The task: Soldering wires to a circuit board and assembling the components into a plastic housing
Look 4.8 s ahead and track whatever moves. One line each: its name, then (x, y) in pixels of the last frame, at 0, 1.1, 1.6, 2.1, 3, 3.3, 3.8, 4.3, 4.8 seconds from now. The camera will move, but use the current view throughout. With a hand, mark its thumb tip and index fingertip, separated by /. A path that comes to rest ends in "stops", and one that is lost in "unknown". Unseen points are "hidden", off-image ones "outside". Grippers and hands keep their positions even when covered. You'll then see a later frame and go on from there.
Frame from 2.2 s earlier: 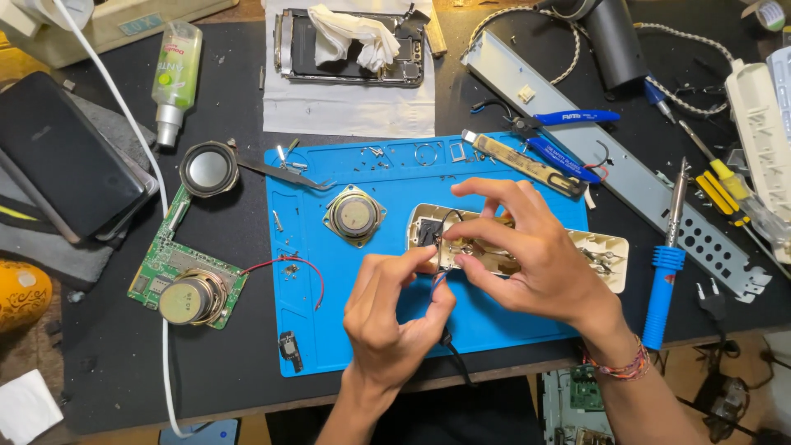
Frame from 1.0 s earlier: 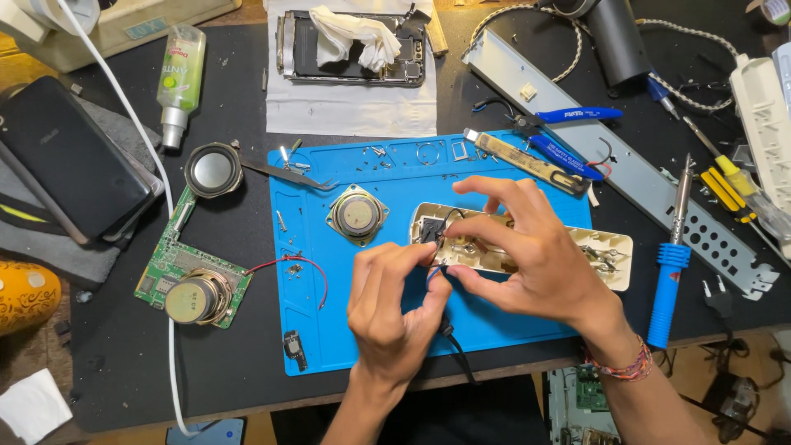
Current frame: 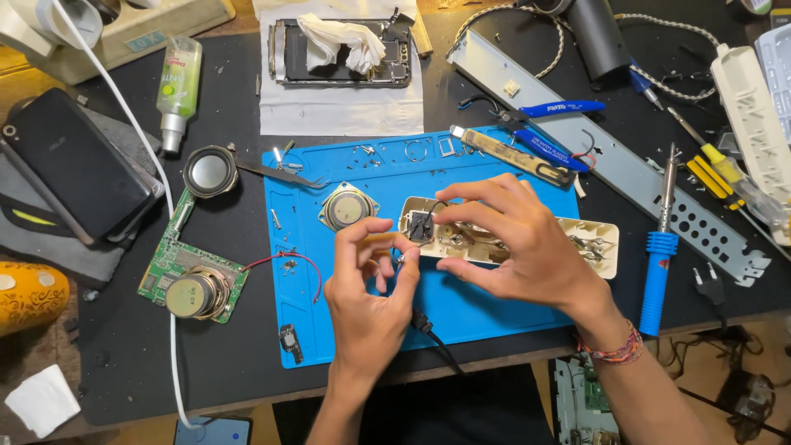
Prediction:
black power cord with stripped wires: (421, 323) (427, 326) (433, 334) (426, 336) (425, 351) (427, 361) (427, 379) stops
left hand: (415, 251)/(391, 229) (424, 256)/(412, 242) (432, 260)/(430, 252) (425, 262)/(433, 268) (425, 271)/(433, 278) (427, 281)/(433, 287) (426, 297)/(436, 309) (423, 300)/(436, 316) (431, 296)/(432, 296)
right hand: (434, 266)/(439, 222) (442, 254)/(445, 247) (447, 255)/(449, 248) (439, 268)/(437, 250) (438, 259)/(436, 258) (438, 271)/(444, 270) (445, 297)/(428, 298) (435, 292)/(427, 303) (446, 287)/(432, 302)

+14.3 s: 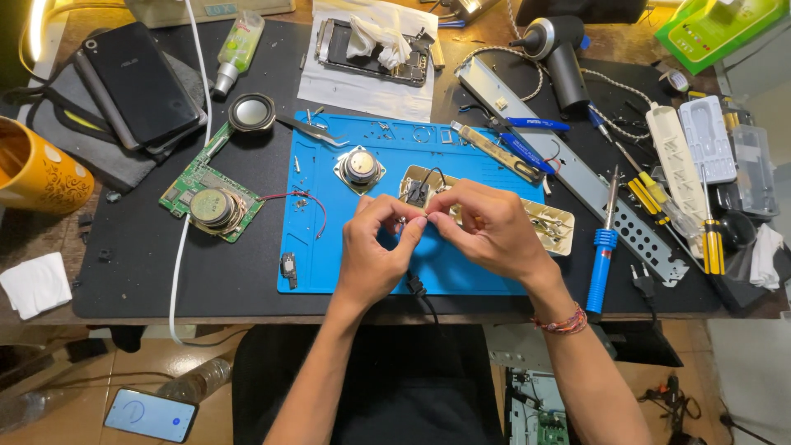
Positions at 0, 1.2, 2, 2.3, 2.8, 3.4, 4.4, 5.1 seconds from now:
blue soldering iron: (606, 237) (606, 237) (606, 237) (606, 237) (626, 245) (627, 243) (490, 213) (556, 168)
left hand: (423, 220)/(423, 218) (426, 219)/(423, 217) (433, 219)/(429, 215) (454, 228)/(446, 215) (559, 251)/(563, 237) (569, 275)/(576, 274) (505, 278)/(523, 271) (427, 243)/(412, 211)
right hand: (436, 214)/(430, 214) (442, 214)/(430, 206) (524, 211)/(528, 210) (621, 236)/(638, 259) (641, 260)/(664, 284) (626, 263)/(669, 277) (517, 248)/(494, 257) (616, 191)/(584, 176)

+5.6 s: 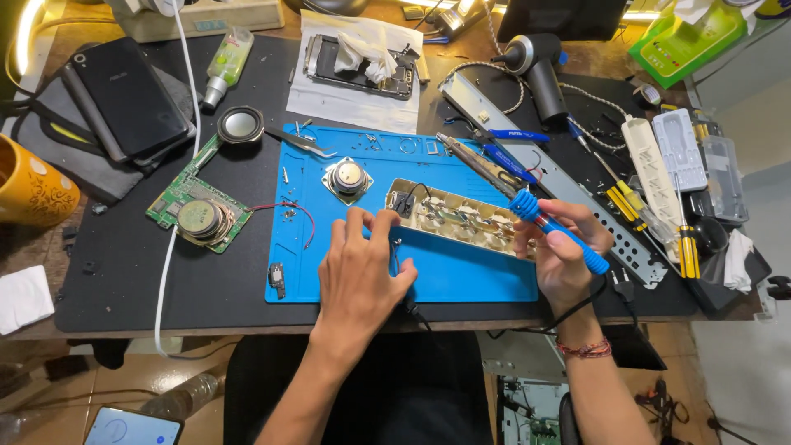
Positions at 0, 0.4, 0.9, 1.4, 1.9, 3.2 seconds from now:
black power cord with stripped wires: (408, 304) (407, 311) (399, 318) (394, 326) (404, 307) (421, 266)
blue soldering iron: (525, 205) (514, 209) (514, 207) (511, 210) (529, 193) (463, 202)
left hand: (401, 263)/(394, 224) (378, 253)/(380, 244) (370, 251)/(374, 259) (370, 252)/(366, 251) (396, 235)/(394, 237) (407, 204)/(394, 186)
right hand: (552, 235)/(542, 202) (541, 240)/(532, 207) (541, 237)/(531, 204) (538, 238)/(528, 209) (552, 219)/(548, 194) (461, 238)/(462, 217)

